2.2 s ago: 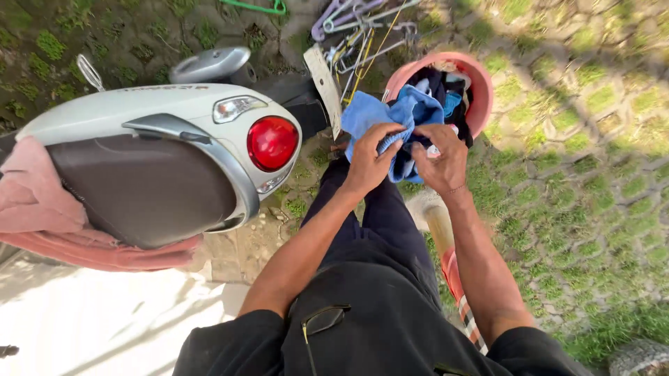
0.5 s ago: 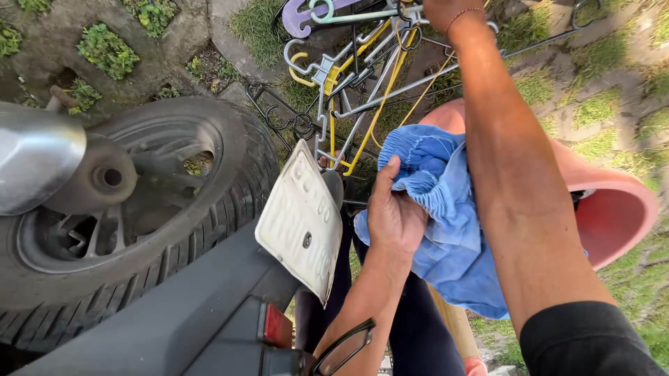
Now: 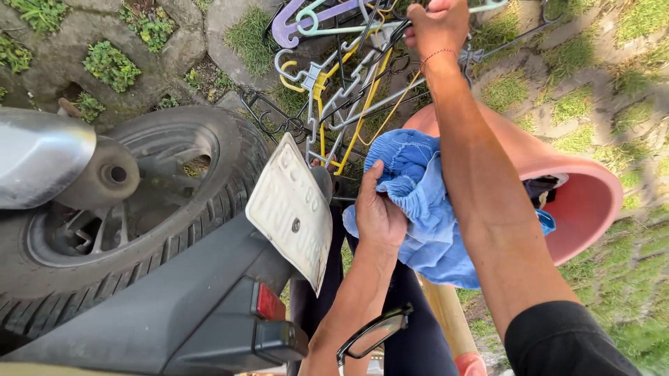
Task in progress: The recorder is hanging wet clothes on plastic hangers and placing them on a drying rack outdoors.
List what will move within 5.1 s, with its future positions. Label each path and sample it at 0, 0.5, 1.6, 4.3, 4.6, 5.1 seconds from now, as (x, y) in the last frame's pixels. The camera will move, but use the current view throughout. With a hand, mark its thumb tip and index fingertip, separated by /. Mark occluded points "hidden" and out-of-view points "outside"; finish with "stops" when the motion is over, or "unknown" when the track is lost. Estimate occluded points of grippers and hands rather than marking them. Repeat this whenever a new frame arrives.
blue denim shorts: (426, 209) (426, 204) outside hidden outside outside
black plastic hanger: (439, 47) (495, 42) outside outside outside outside
left hand: (378, 161)/(394, 146) (388, 176)/(401, 161) outside unknown
right hand: (416, 3)/(424, 7) (459, 23)/(473, 10) outside outside outside outside

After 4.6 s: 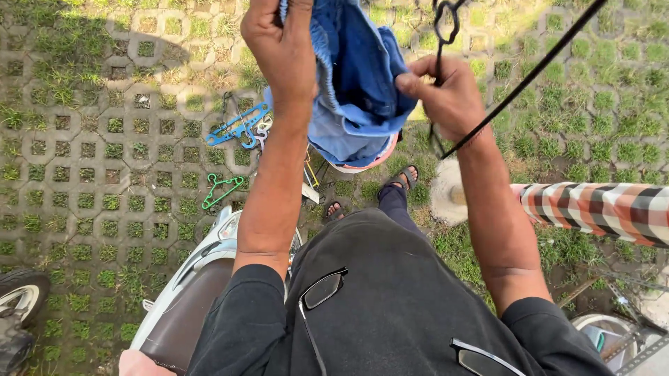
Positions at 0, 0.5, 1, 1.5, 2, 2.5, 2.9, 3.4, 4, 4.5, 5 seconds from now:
blue denim shorts: (353, 89) (404, 99) (333, 91) (379, 98) (358, 114) (366, 120) (364, 97) (369, 103) (365, 101) (371, 98) (374, 107)
black plastic hanger: (491, 68) (480, 105) (347, 147) (413, 59) (489, 72) (434, 62) (428, 74) (427, 64) (488, 83) (460, 61) (409, 70)
left hand: outside/(300, 6) (345, 74)/(344, 55) (316, 27)/(313, 15) (296, 70)/(310, 49) (357, 62)/(348, 51) (363, 35)/(349, 46) (347, 22)/(344, 23) (344, 19)/(340, 11) (336, 17)/(329, 10) (346, 25)/(344, 24) (317, 33)/(302, 27)
right hand: (409, 73)/(409, 72) (434, 31)/(444, 51) (376, 117)/(385, 109) (470, 51)/(475, 52) (495, 51)/(484, 56) (495, 72)/(465, 69) (477, 102)/(464, 69) (469, 96)/(467, 83) (522, 74)/(516, 70) (475, 75)/(471, 68) (457, 78)/(461, 84)

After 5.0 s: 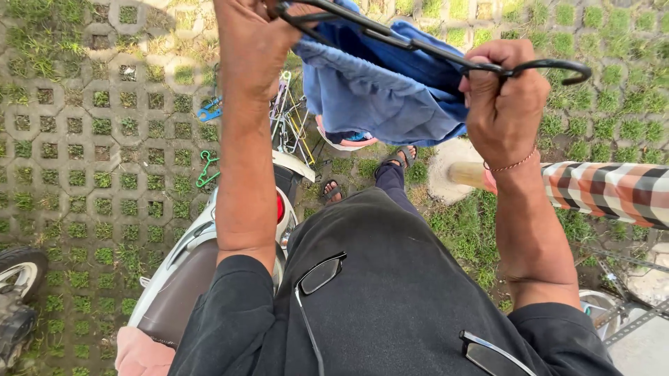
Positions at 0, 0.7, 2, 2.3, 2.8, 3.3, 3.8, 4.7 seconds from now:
blue denim shorts: (378, 89) (309, 78) (384, 97) (372, 116) (375, 105) (375, 134) (384, 96) (359, 90)
black plastic hanger: (418, 47) (475, 64) (434, 60) (430, 54) (422, 47) (408, 57) (450, 50) (431, 54)
left hand: (315, 3)/outside (254, 25)/(253, 10) (376, 74)/(367, 43) (370, 60)/(367, 40) (377, 64)/(369, 57) (378, 68)/(369, 61) (405, 78)/(400, 64) (398, 66)/(390, 54)
right hand: (472, 57)/(475, 64) (462, 32)/(476, 14) (416, 41)/(418, 34) (408, 42)/(415, 28) (405, 48)/(412, 49) (396, 71)/(404, 63) (430, 50)/(433, 48) (410, 60)/(419, 62)

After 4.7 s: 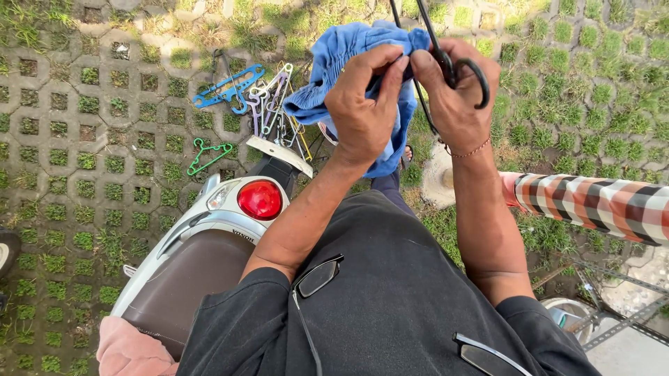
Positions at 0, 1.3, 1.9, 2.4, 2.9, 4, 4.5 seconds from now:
blue denim shorts: (361, 84) (396, 123) (394, 126) (397, 140) (419, 116) (408, 113) (409, 117)
black plastic hanger: (434, 52) (427, 46) (402, 37) (416, 50) (432, 36) (468, 40) (470, 41)
left hand: (401, 62)/(394, 49) (410, 61)/(406, 33) (405, 77)/(409, 59) (404, 88)/(423, 73) (424, 90)/(423, 68) (419, 61)/(419, 50) (411, 69)/(414, 66)
right hand: (413, 57)/(422, 59) (418, 71)/(419, 61) (413, 76)/(431, 48) (415, 87)/(429, 82) (430, 80)/(435, 89) (455, 43)/(457, 44) (450, 38)/(453, 39)

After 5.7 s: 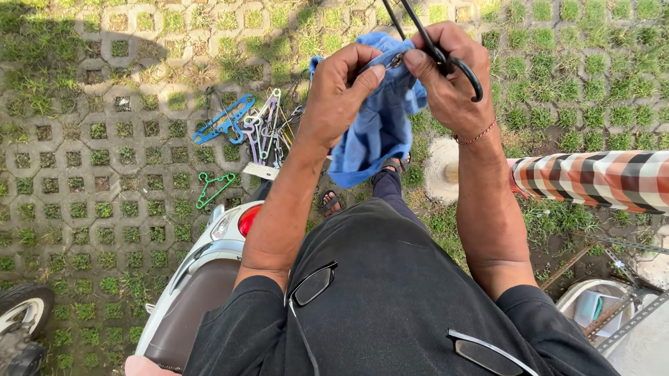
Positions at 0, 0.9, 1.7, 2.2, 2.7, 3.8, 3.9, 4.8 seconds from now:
blue denim shorts: (376, 115) (372, 119) (375, 128) (382, 130) (382, 129) (385, 141) (385, 141) (396, 137)
black plastic hanger: (426, 42) (399, 57) (388, 54) (393, 51) (419, 56) (442, 58) stops
left hand: (381, 69)/(381, 67) (379, 66)/(371, 62) (380, 84)/(375, 71) (388, 87)/(384, 74) (398, 85)/(387, 72) (416, 115)/(407, 82) (416, 115)/(409, 82) (398, 102)/(399, 85)
right hand: (406, 54)/(418, 48) (391, 76)/(405, 69) (392, 82)/(391, 77) (389, 84)/(398, 69) (398, 77)/(414, 73) (435, 65)/(434, 74) (437, 65)/(435, 73) (425, 70)/(435, 81)

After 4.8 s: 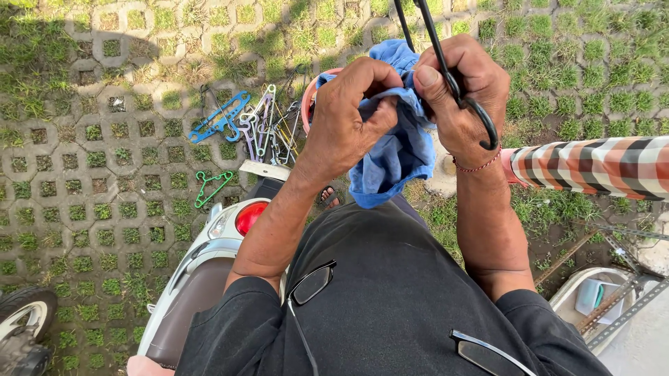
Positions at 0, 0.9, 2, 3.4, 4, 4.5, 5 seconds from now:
blue denim shorts: (392, 136) (379, 133) (391, 113) (392, 129) (394, 82) (430, 70) (429, 78)
black plastic hanger: (439, 61) (415, 70) (441, 72) (456, 67) (476, 59) (524, 46) (553, 62)
left hand: (393, 101)/(394, 83) (390, 98)/(383, 75) (403, 106)/(390, 87) (410, 103)/(396, 84) (391, 113)/(386, 102) (364, 80)/(342, 31) (362, 76)/(356, 76)
right hand: (420, 68)/(430, 79) (387, 90)/(419, 86) (407, 85)/(430, 87) (427, 76)/(443, 78) (462, 35)/(469, 49) (534, 19)/(532, 29) (621, 10)/(595, 44)

